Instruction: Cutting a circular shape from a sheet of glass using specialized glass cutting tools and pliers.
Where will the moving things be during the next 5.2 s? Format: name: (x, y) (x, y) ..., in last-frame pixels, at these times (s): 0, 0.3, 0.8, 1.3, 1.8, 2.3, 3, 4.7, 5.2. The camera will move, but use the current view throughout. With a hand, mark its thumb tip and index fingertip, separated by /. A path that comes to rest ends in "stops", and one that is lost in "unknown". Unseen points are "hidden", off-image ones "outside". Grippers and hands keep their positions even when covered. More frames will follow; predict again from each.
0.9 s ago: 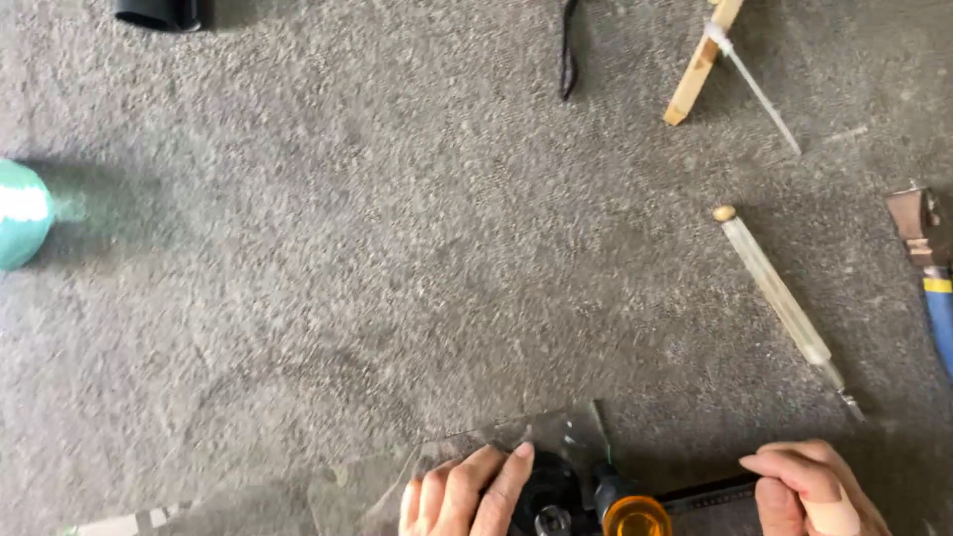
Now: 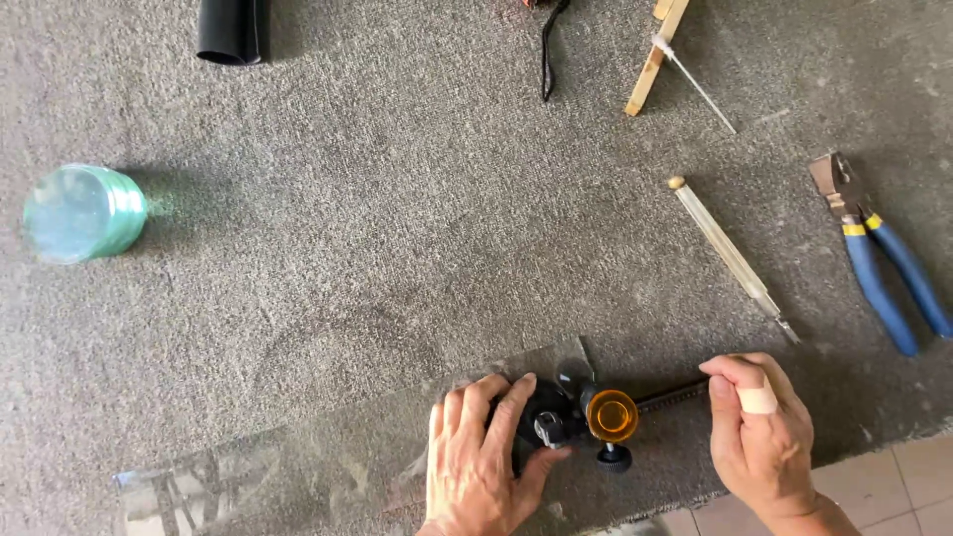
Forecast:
circular glass cutter with black suction base and orange cap: (599, 415) (602, 414) (614, 403) (623, 406) (600, 401) (592, 399) (592, 389) hidden hidden
thin white oil swab stick: (695, 85) (695, 85) (695, 85) (695, 85) (695, 85) (695, 85) (695, 85) (728, 92) outside
right hand: (716, 374)/(712, 366) (721, 374)/(717, 366) (719, 372)/(716, 364) (715, 389)/(730, 370) (557, 461)/(563, 421) (550, 436)/(572, 426) (543, 424)/(567, 408) (768, 113)/(782, 109) outside

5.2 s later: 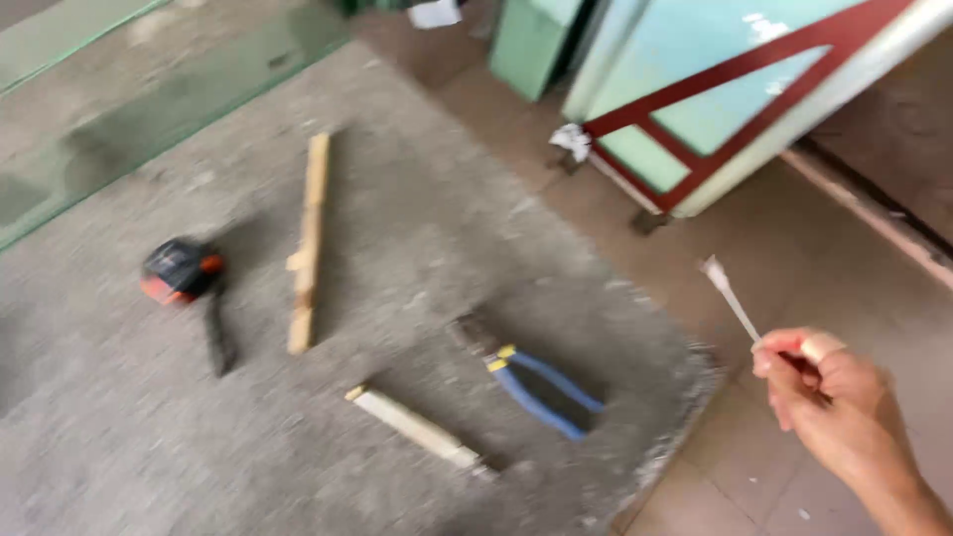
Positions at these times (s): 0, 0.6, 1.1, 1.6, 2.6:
right hand: (757, 359)/(755, 351) (652, 409)/(648, 406) (573, 415)/(576, 419) (575, 397)/(578, 400) unknown

